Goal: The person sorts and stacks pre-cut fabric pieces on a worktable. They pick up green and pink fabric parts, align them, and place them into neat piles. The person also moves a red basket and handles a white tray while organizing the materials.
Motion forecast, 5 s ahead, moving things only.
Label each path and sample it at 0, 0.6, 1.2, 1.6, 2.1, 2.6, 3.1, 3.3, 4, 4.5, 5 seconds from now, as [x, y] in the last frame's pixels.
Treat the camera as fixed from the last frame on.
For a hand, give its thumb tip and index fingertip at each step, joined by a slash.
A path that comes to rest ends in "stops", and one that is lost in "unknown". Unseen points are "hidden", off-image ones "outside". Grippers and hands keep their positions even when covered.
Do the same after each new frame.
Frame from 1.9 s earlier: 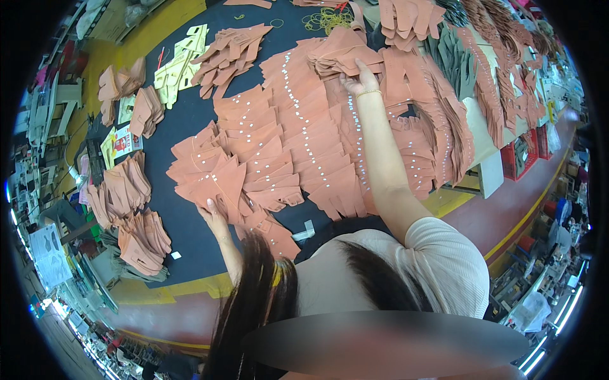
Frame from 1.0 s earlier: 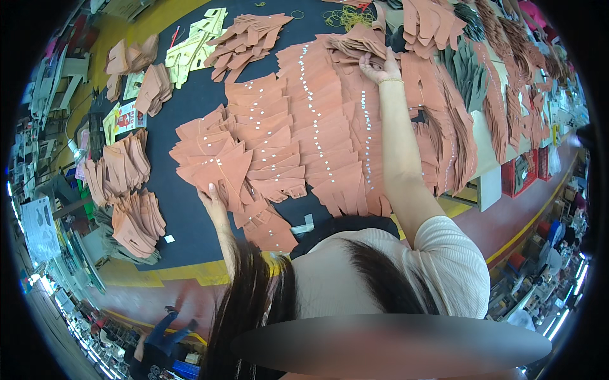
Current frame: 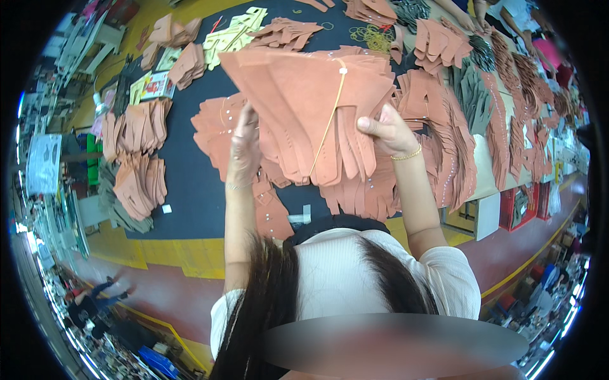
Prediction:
banded bundle of large salmon fabric pieces: [314, 109] [312, 146] [312, 161] [308, 177] [325, 206] [244, 169] [251, 150] stops
left hand: [232, 140]/[249, 105] [295, 183]/[280, 140] [311, 194]/[294, 160] [317, 206]/[301, 170] [320, 225]/[309, 197] [235, 171]/[227, 164] [226, 178]/[214, 170] [225, 204]/[220, 200] [256, 279]/[253, 275] [201, 264]/[198, 257] [158, 205]/[168, 196]
right hand: [361, 118]/[350, 92] [354, 175]/[350, 126] [354, 183]/[369, 127] [349, 201]/[341, 167] [341, 224]/[336, 208] [324, 220]/[319, 209] [316, 238]/[313, 227] [312, 255]/[306, 244] [249, 298]/[240, 290] [173, 264]/[169, 253] [179, 78]/[191, 69]

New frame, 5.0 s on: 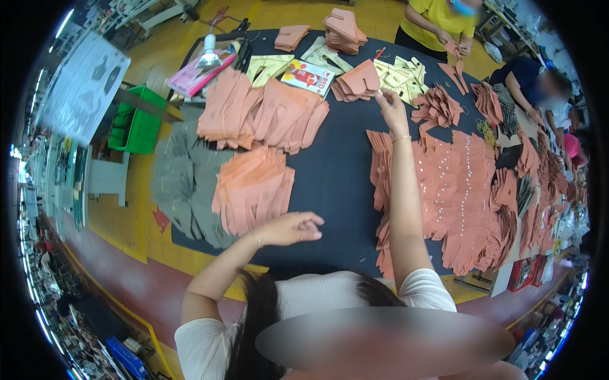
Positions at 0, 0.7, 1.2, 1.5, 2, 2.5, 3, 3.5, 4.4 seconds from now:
thick banded bundle of pink notched fabric pieces: [357, 82] [358, 85] [361, 82] [363, 80] [398, 113] [339, 242] [310, 226] [282, 28] [329, 1]
left hand: [320, 233]/[321, 223] [352, 86]/[342, 100] [362, 84]/[348, 80] [365, 81]/[362, 80] [373, 119]/[372, 98] [313, 249]/[331, 222] [277, 231]/[302, 218] [244, 42]/[273, 37] outside
right hand: [376, 96]/[381, 92] [370, 69]/[374, 77] [377, 69]/[370, 74] [379, 66]/[374, 70] [452, 103]/[435, 91] [371, 212]/[345, 210] [350, 203]/[339, 193] [364, 60]/[359, 63] [349, 41]/[348, 46]

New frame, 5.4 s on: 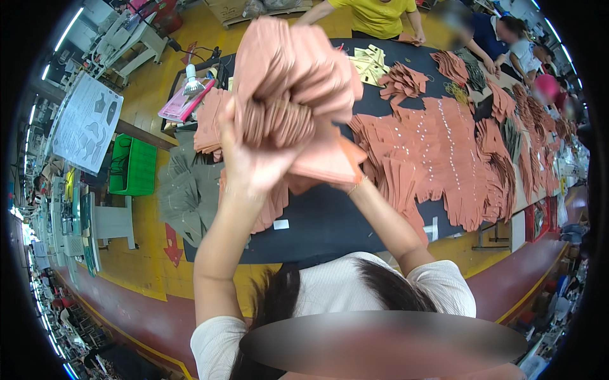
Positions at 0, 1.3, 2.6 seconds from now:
thick banded bundle of pink notched fabric pieces: [290, 84] [342, 181] [244, 269]
stack of pink and orange fabric bundles: [325, 160] [300, 285] [223, 322]
small bundle of pink fabric pieces: [256, 58] [256, 58] [265, 42]
left hand: [223, 98]/[267, 82] [310, 219]/[323, 204] [199, 263]/[208, 242]
right hand: [326, 136]/[309, 137] [291, 247]/[300, 205] [211, 101]/[217, 71]

